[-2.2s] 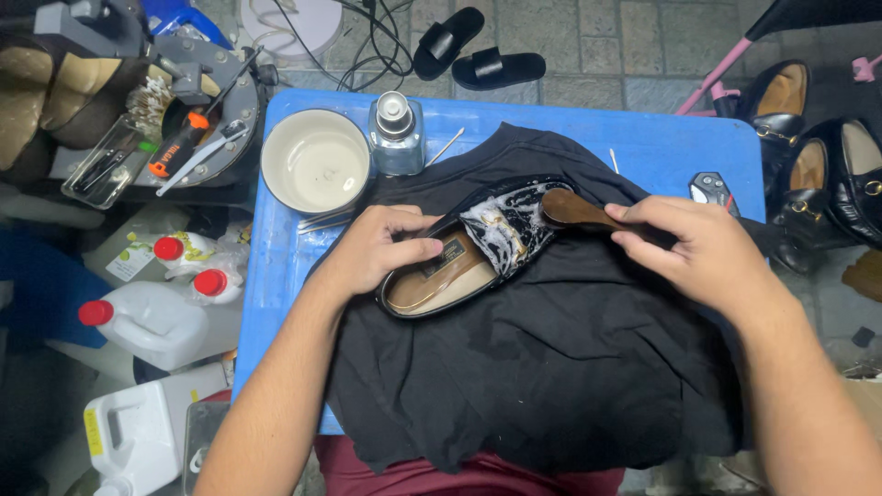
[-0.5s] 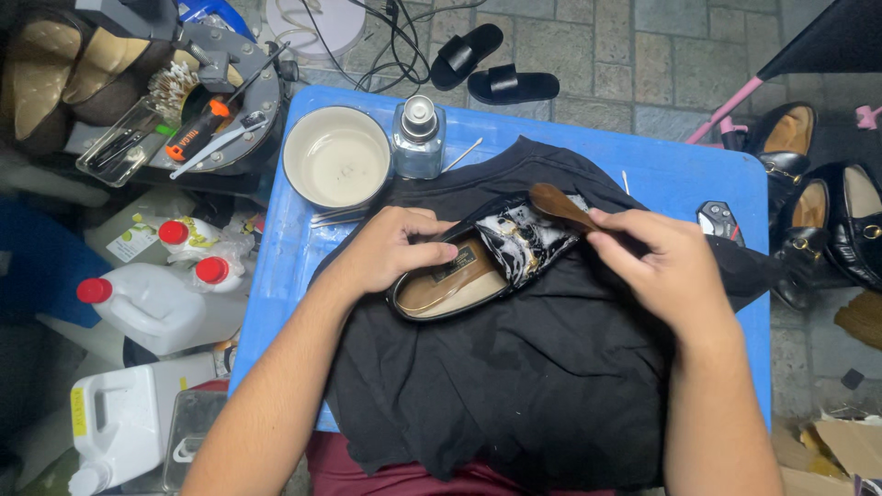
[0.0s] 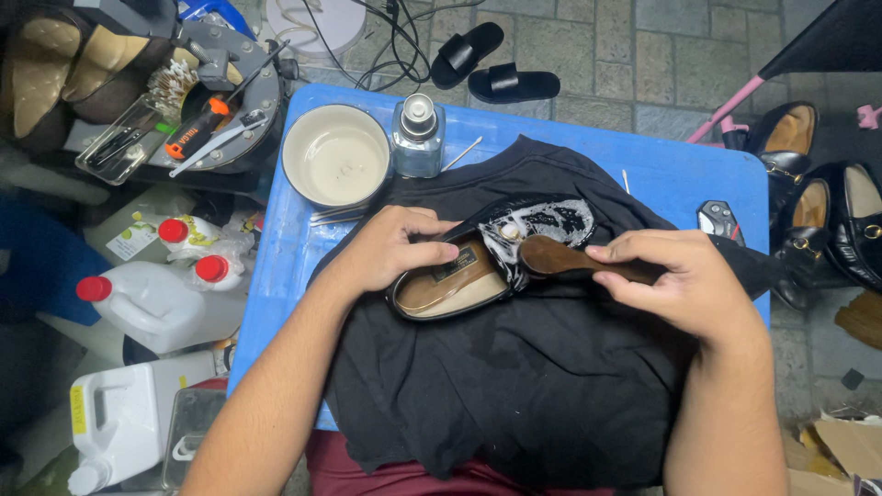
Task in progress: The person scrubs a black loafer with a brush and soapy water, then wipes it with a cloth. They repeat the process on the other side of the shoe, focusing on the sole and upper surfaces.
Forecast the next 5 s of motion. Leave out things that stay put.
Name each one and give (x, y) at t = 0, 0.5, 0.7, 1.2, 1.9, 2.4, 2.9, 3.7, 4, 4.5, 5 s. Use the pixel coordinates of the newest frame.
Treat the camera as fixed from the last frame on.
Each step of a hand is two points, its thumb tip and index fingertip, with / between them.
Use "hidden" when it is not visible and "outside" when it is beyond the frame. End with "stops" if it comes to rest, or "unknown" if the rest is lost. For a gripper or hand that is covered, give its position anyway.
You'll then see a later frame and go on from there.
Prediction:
black loafer with gold buckle: (489, 256) (488, 255) (489, 255) (491, 254) (486, 254) (490, 255) (489, 258) (508, 257) (503, 268) (500, 266) (493, 267)
wooden shoe brush: (582, 263) (542, 247) (557, 260) (599, 266) (537, 223) (584, 270) (590, 262) (544, 369) stops
left hand: (451, 254)/(461, 232) (451, 250)/(464, 227) (452, 249)/(462, 228) (453, 250)/(462, 231) (449, 249)/(462, 228) (449, 249)/(460, 228) (449, 250)/(462, 229) (457, 232)/(468, 265) (458, 234)/(472, 257) (455, 240)/(474, 249) (454, 246)/(472, 247)
right hand: (599, 281)/(598, 255) (562, 268)/(564, 244) (574, 283)/(570, 255) (618, 284)/(617, 262) (557, 244)/(558, 220) (608, 290)/(602, 262) (605, 283)/(599, 254) (741, 295)/(800, 279) (716, 282)/(753, 274) (763, 284)/(776, 287) (607, 255)/(616, 217)

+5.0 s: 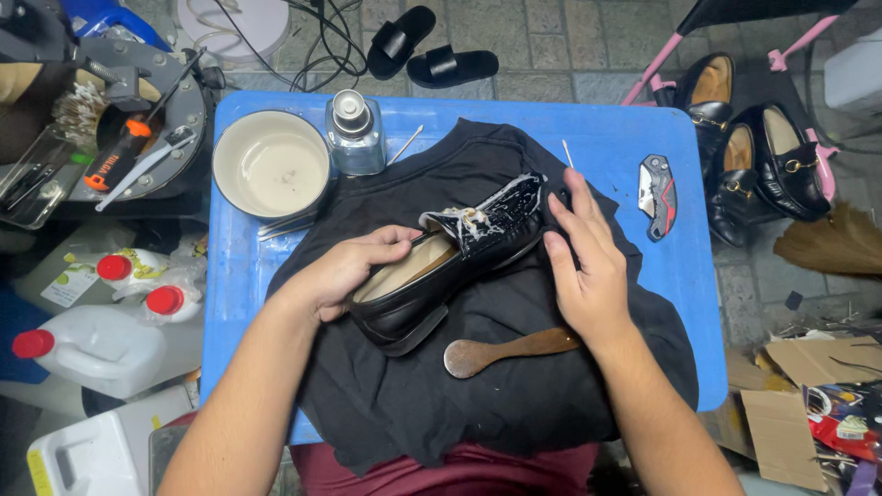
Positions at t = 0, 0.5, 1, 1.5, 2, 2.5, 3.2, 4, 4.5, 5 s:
black loafer with gold buckle: (449, 259) (452, 262) (450, 264) (452, 264) (456, 266) (452, 267) (441, 269) (433, 267) (424, 266) (430, 263)
black T-shirt cloth: (485, 303) (480, 304) (482, 304) (480, 304) (482, 304) (472, 305) stops
left hand: (407, 244)/(426, 242) (410, 245)/(425, 243) (409, 245)/(427, 243) (411, 245)/(427, 244) (415, 247)/(430, 244) (412, 251)/(427, 247) (402, 260)/(394, 211) (399, 250)/(391, 202) stops
right hand: (552, 231)/(555, 194) (557, 228)/(550, 205) (547, 234)/(538, 222) (584, 211)/(574, 209) (592, 151)/(604, 148) (546, 182)/(563, 175) (519, 248)/(505, 221) (496, 250)/(472, 221) (445, 269)/(415, 235) (452, 265)/(466, 255)

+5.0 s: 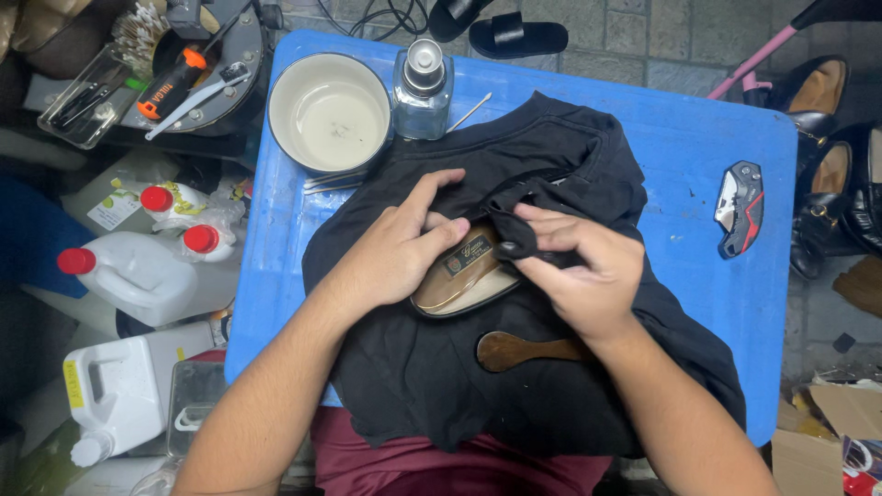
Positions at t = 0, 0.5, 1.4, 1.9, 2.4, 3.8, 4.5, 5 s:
right hand: (517, 249)/(536, 241) (547, 230)/(525, 191) (588, 215)/(557, 186) (568, 225)/(538, 193) (623, 241)/(588, 218) (512, 264)/(500, 232) (532, 251)/(531, 236) (498, 246)/(493, 211)

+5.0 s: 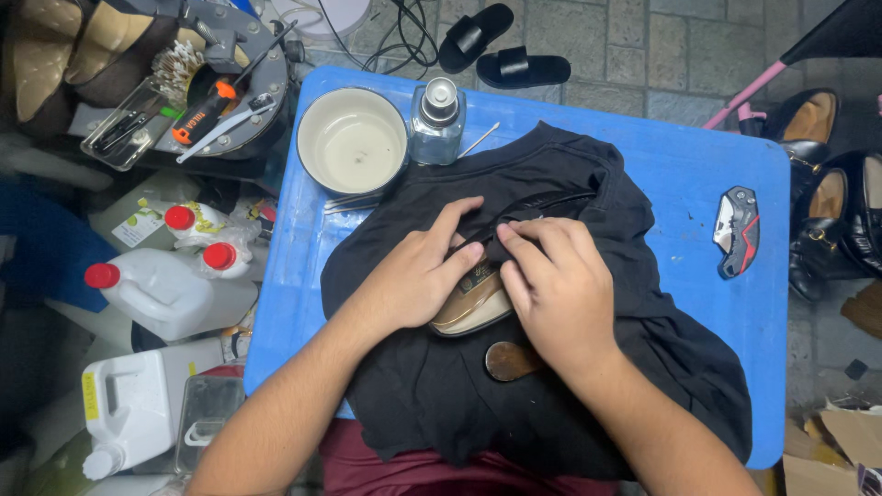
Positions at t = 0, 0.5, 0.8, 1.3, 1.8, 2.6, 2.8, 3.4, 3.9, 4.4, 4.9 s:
black loafer with gold buckle: (496, 267) (498, 265) (513, 267) (514, 271) (517, 270) (522, 258) (518, 261) (522, 250) (518, 249) (515, 252) (536, 258)
left hand: (476, 250)/(475, 199) (478, 251)/(474, 198) (481, 255)/(479, 199) (489, 268)/(489, 195) (490, 270)/(492, 193) (480, 250)/(483, 191) (481, 245)/(479, 214) (472, 234)/(468, 225) (468, 236)/(465, 225) (470, 238)/(467, 231) (489, 235)/(496, 227)
right hand: (506, 265)/(501, 232) (522, 288)/(511, 266) (597, 241)/(606, 230) (543, 244)/(546, 234) (566, 241)/(558, 230) (619, 273)/(596, 263) (619, 247)/(608, 232) (601, 264)/(602, 254) (571, 282)/(583, 277) (549, 284)/(551, 268) (622, 239)/(635, 231)

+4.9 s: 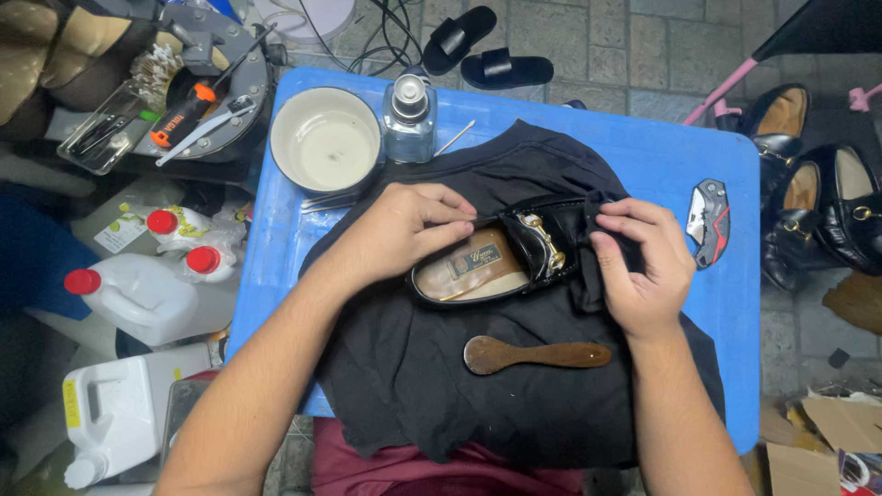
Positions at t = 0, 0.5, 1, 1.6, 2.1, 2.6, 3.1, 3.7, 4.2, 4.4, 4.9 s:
black loafer with gold buckle: (513, 251) (542, 241) (541, 242) (536, 241) (547, 239) (539, 240) (539, 238) (548, 235) (537, 230) (529, 229) (535, 233)
black T-shirt cloth: (510, 310) (512, 295) (515, 293) (516, 293) (523, 295) (518, 297) stops
left hand: (466, 229)/(473, 221) (517, 251)/(546, 230) (516, 254)/(534, 233) (504, 266)/(532, 235) (510, 251)/(534, 225) (534, 243)/(534, 221) (527, 239)/(526, 231) (555, 256)/(553, 233) (519, 197)/(515, 199) (509, 191)/(498, 196) (556, 209)/(538, 197)
right hand: (598, 231)/(611, 222) (579, 247)/(577, 219) (561, 220)/(567, 204) (569, 248)/(555, 234) (570, 226)/(612, 209) (560, 224)/(588, 220) (584, 243)/(588, 224) (583, 232)/(599, 216) (585, 228)/(590, 215) (586, 204)/(589, 196) (587, 209)/(596, 202)

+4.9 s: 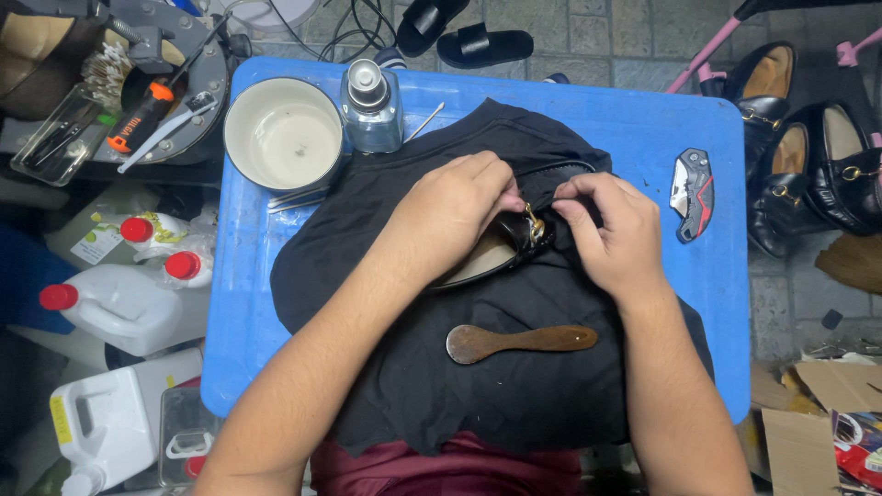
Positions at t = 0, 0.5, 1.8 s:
left hand: (525, 202)/(507, 191) (500, 175)/(487, 176) (531, 222)/(524, 201)
right hand: (559, 199)/(569, 191) (552, 223)/(553, 206) (557, 233)/(562, 212)

